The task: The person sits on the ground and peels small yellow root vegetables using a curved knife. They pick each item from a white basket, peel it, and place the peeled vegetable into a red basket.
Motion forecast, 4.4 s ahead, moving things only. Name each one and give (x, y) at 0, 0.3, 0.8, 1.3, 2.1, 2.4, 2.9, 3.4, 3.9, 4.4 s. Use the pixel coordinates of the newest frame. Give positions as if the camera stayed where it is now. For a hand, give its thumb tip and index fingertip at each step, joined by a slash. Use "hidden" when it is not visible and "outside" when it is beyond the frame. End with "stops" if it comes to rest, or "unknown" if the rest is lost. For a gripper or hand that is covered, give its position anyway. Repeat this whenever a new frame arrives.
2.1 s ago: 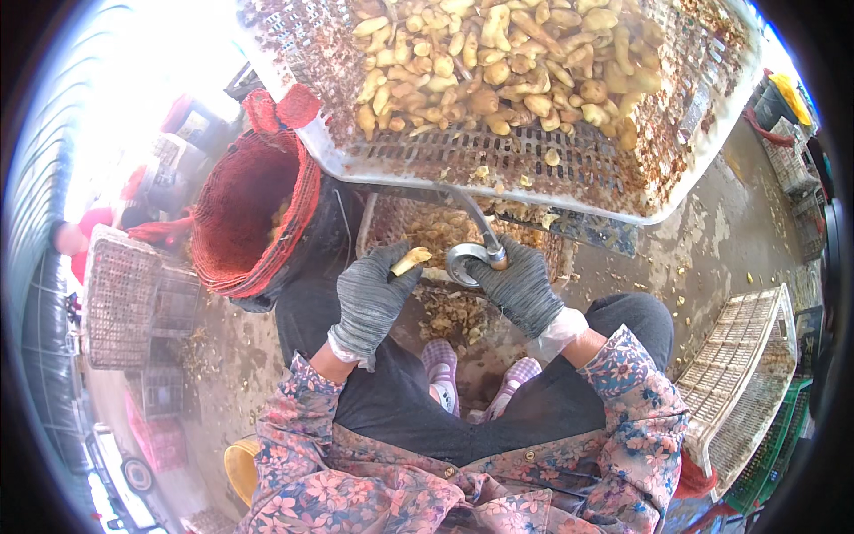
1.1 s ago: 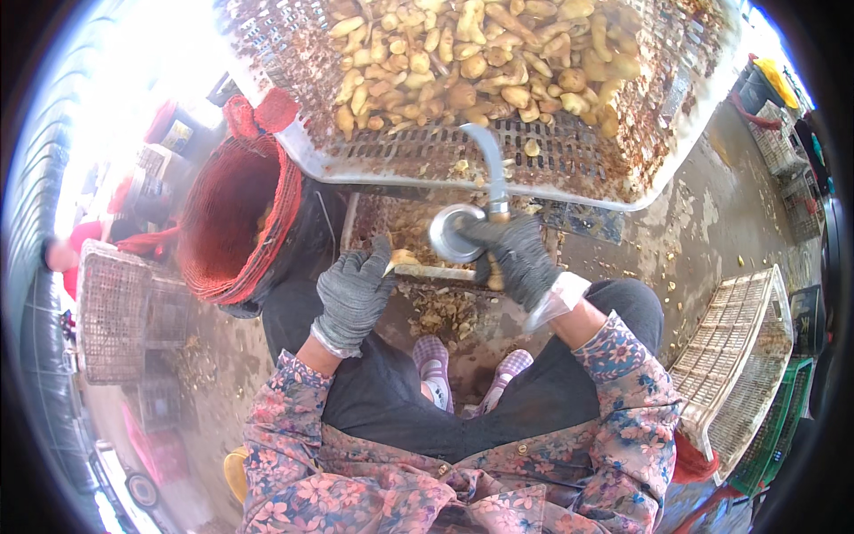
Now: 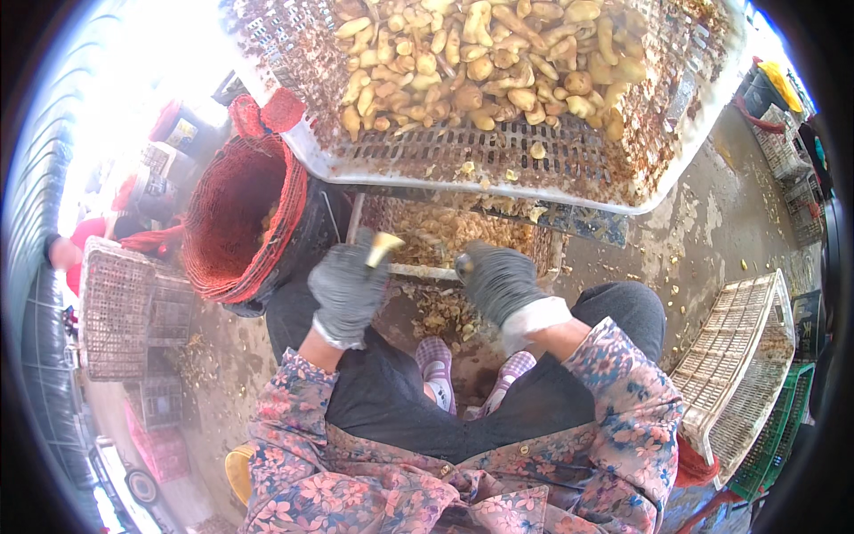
curved knife with wooden handle: (498, 198) (496, 199) (491, 183) (528, 195) (494, 216) (519, 181) (568, 141) (490, 188) (428, 248) (478, 194)
round metal scraper: (458, 237) (457, 238) (451, 225) (489, 231) (469, 258) (481, 222) (521, 170) (469, 215) (451, 243) (438, 237)
small curved ginger piece: (382, 248) (381, 249) (384, 258) (238, 220) hidden hidden hidden hidden hidden hidden
long slender ginger piece: hidden hidden hidden hidden hidden (371, 143) (404, 230) (396, 248) (413, 269) (391, 262)
left hand: (379, 256)/(368, 228) (378, 261)/(371, 229) (383, 262)/(377, 234) (237, 215)/(218, 188) (379, 107)/(366, 110) (373, 129)/(371, 124) (407, 256)/(402, 231) (380, 255)/(396, 241) (395, 271)/(419, 273) (382, 277)/(394, 264)
right hand: (466, 272)/(475, 262) (456, 237)/(466, 235) (446, 216)/(453, 222) (495, 226)/(499, 233) (468, 260)/(479, 248) (482, 214)/(488, 216) (503, 163)/(509, 166) (478, 212)/(489, 200) (470, 257)/(465, 239) (444, 238)/(457, 221)

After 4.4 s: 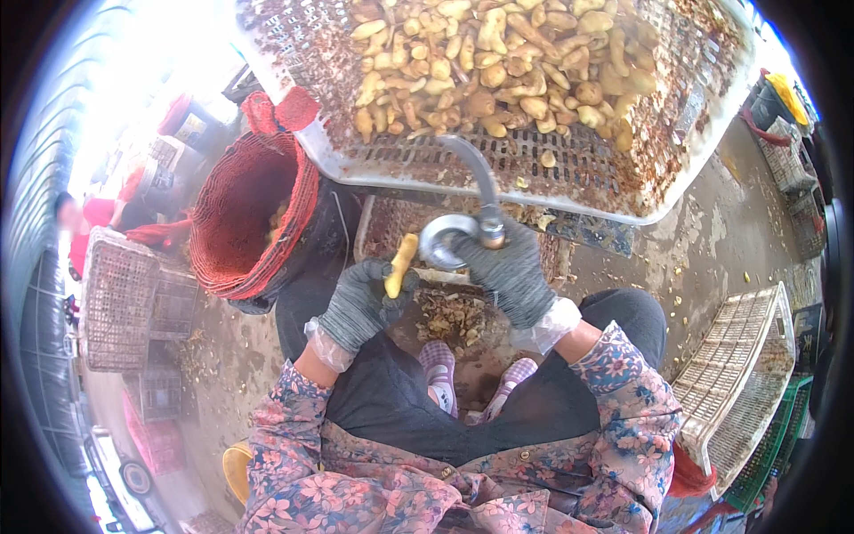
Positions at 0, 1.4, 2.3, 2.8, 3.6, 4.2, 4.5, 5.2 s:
curved knife with wooden handle: (488, 200) (469, 206) (523, 198) (504, 222) (496, 202) (482, 197) (490, 192) (496, 205)
round metal scraper: (448, 242) (444, 256) (495, 241) (487, 260) (457, 245) (448, 252) (453, 243) (456, 250)
long slender ginger piece: (400, 264) (414, 276) hidden hidden hidden hidden hidden hidden
tapered ginger piece: (363, 121) (363, 121) (363, 121) (382, 162) (423, 252) (419, 274) (424, 269) (418, 262)
left hand: (391, 279)/(402, 266) (405, 288)/(404, 258) (328, 176)/(312, 153) (371, 122)/(364, 118) (423, 262)/(428, 244) (420, 278)/(426, 276) (422, 264)/(433, 271) (419, 283)/(427, 257)
right hand: (454, 242)/(467, 226) (461, 230)/(472, 232) (496, 234)/(505, 235) (488, 263)/(498, 246) (465, 237)/(473, 228) (464, 224)/(473, 227) (460, 229)/(464, 234) (467, 234)/(467, 234)

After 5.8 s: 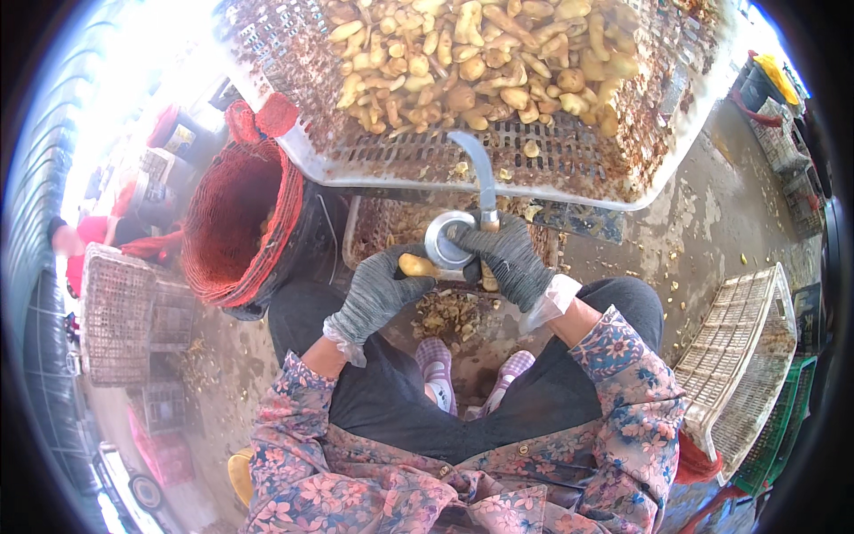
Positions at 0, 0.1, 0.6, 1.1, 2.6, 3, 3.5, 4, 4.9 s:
curved knife with wooden handle: (487, 192) (471, 194) (457, 203) (497, 179) (500, 194) (486, 186) (477, 199) (414, 255) (425, 243)
round metal scraper: (451, 240) (439, 246) (433, 254) (465, 221) (451, 238) (445, 230) (445, 241) (434, 250) (450, 242)
tapered ginger piece: (418, 267) (416, 267) (406, 271) (407, 252) (395, 254) (395, 257) (403, 253) (418, 267) (425, 285)
left hand: (429, 288)/(420, 255) (433, 287)/(422, 258) (424, 282)/(418, 248) (419, 275)/(405, 237) (410, 272)/(390, 233) (404, 270)/(394, 238) (411, 273)/(400, 229) (404, 271)/(411, 259) (414, 290)/(424, 270)
right hand: (450, 236)/(453, 240) (443, 241)/(451, 244) (446, 229)/(460, 231) (454, 220)/(463, 221) (455, 234)/(460, 230) (442, 223)/(452, 227) (446, 230)/(455, 231) (449, 268)/(455, 250) (462, 259)/(464, 242)

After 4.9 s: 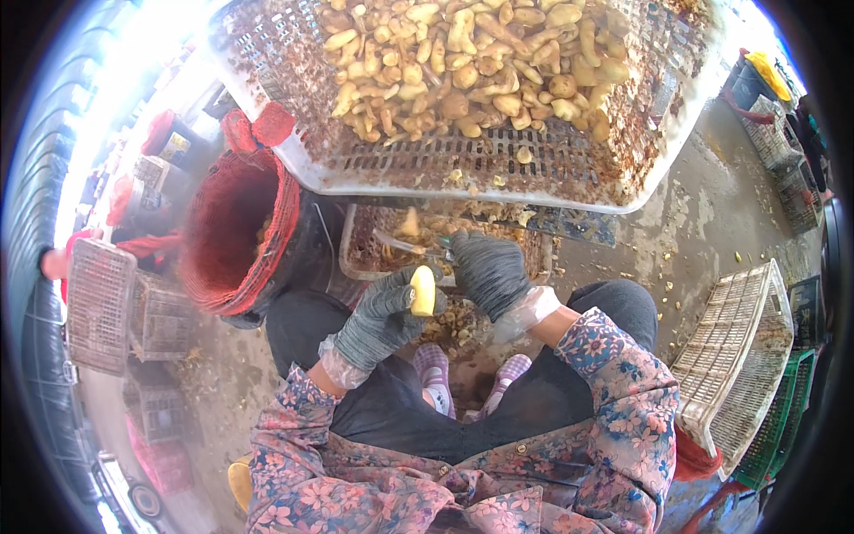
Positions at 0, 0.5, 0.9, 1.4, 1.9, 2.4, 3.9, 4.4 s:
curved knife with wooden handle: (420, 250) (460, 216) (426, 242) (416, 249) (457, 203) (473, 215) (479, 235) (518, 181)
round metal scraper: (446, 248) (461, 234) (436, 259) (433, 250) (429, 240) (453, 250) (461, 267) (474, 220)
tapered ginger piece: (422, 291) (380, 249) (398, 245) (403, 246) (399, 254) (288, 227) hidden hidden
thick knobby ginger piece: (344, 99) (344, 99) (344, 99) (344, 99) (344, 99) (344, 99) (350, 104) (379, 193)
left hand: (411, 296)/(420, 277) (368, 254)/(379, 245) (383, 246)/(395, 245) (387, 247)/(400, 248) (382, 247)/(401, 255) (270, 234)/(276, 226) (363, 118)/(347, 119) (376, 197)/(390, 187)
right hand: (457, 265)/(460, 248) (462, 242)/(474, 222) (431, 263)/(447, 250) (435, 265)/(449, 255) (436, 234)/(446, 221) (456, 251)/(462, 235) (463, 264)/(475, 251) (477, 217)/(483, 213)

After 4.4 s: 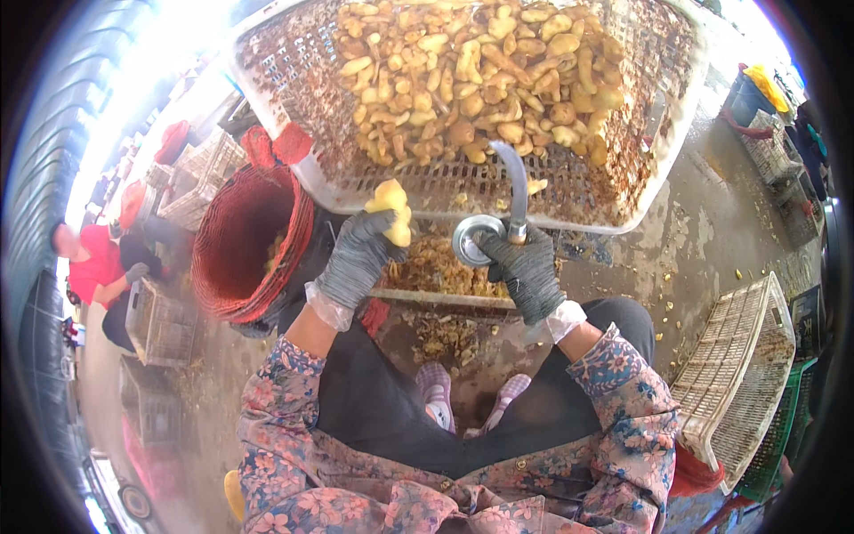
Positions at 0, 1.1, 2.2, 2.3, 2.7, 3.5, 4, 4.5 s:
curved knife with wooden handle: (519, 204) (428, 264) (497, 199) (473, 203) (489, 214) (498, 204) (486, 196) (482, 203)
round metal scraper: (478, 240) (445, 268) (458, 238) (437, 248) (453, 247) (457, 246) (457, 237) (446, 244)
thick knobby ginger piece: (391, 211) (415, 282) (399, 262) (402, 265) (382, 252) (418, 264) (414, 270) (408, 270)
left hand: (387, 216)/(400, 207) (416, 281)/(434, 272) (417, 279)/(402, 252) (419, 282)/(401, 252) (404, 267)/(390, 243) (420, 292)/(419, 254) (421, 297)/(409, 255) (402, 301)/(407, 262)
right hand: (480, 237)/(486, 234) (454, 283)/(460, 270) (459, 229)/(464, 235) (451, 232)/(458, 239) (460, 236)/(456, 248) (459, 241)/(462, 245) (456, 234)/(462, 228) (465, 222)/(471, 226)

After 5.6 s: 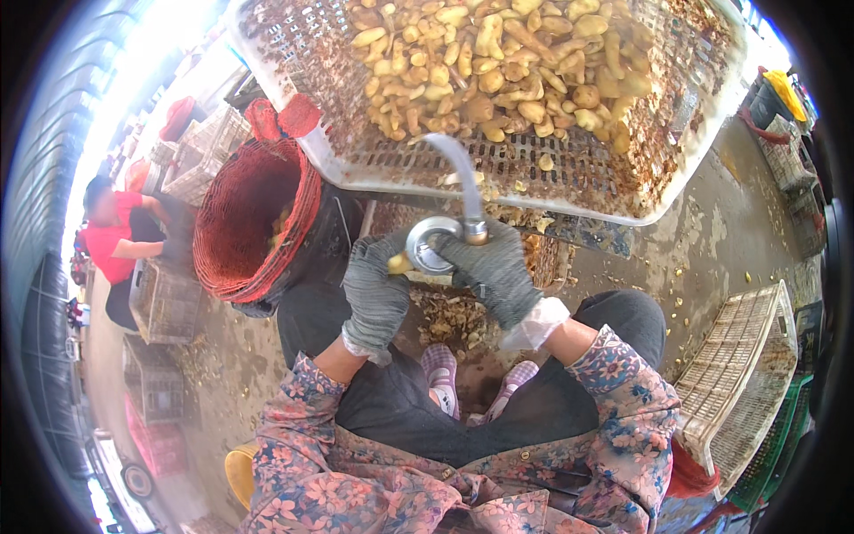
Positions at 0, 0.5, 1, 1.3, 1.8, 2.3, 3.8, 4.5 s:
curved knife with wooden handle: (471, 200) (499, 181) (426, 261) (429, 261) (469, 219) (427, 249) (494, 227) (496, 198)
round metal scraper: (434, 246) (459, 220) (450, 256) (450, 257) (468, 248) (445, 265) (486, 257) (448, 239)
thick knobby ginger piece: (399, 263) (411, 255) (405, 260) (408, 265) (379, 253) (406, 262) hidden hidden
long finger-shaped ginger piece: hidden hidden hidden hidden hidden hidden (383, 92) (404, 247)
left hand: (392, 275)/(397, 238) (388, 268)/(394, 233) (407, 284)/(399, 251) (412, 290)/(406, 253) (387, 267)/(372, 238) (401, 277)/(394, 248) (370, 92)/(375, 84) (432, 260)/(428, 215)
right hand: (442, 234)/(452, 238) (462, 212)/(470, 214) (465, 272)/(469, 256) (470, 273)/(472, 260) (465, 254)/(480, 241) (448, 275)/(459, 267) (485, 265)/(501, 245) (454, 236)/(460, 231)

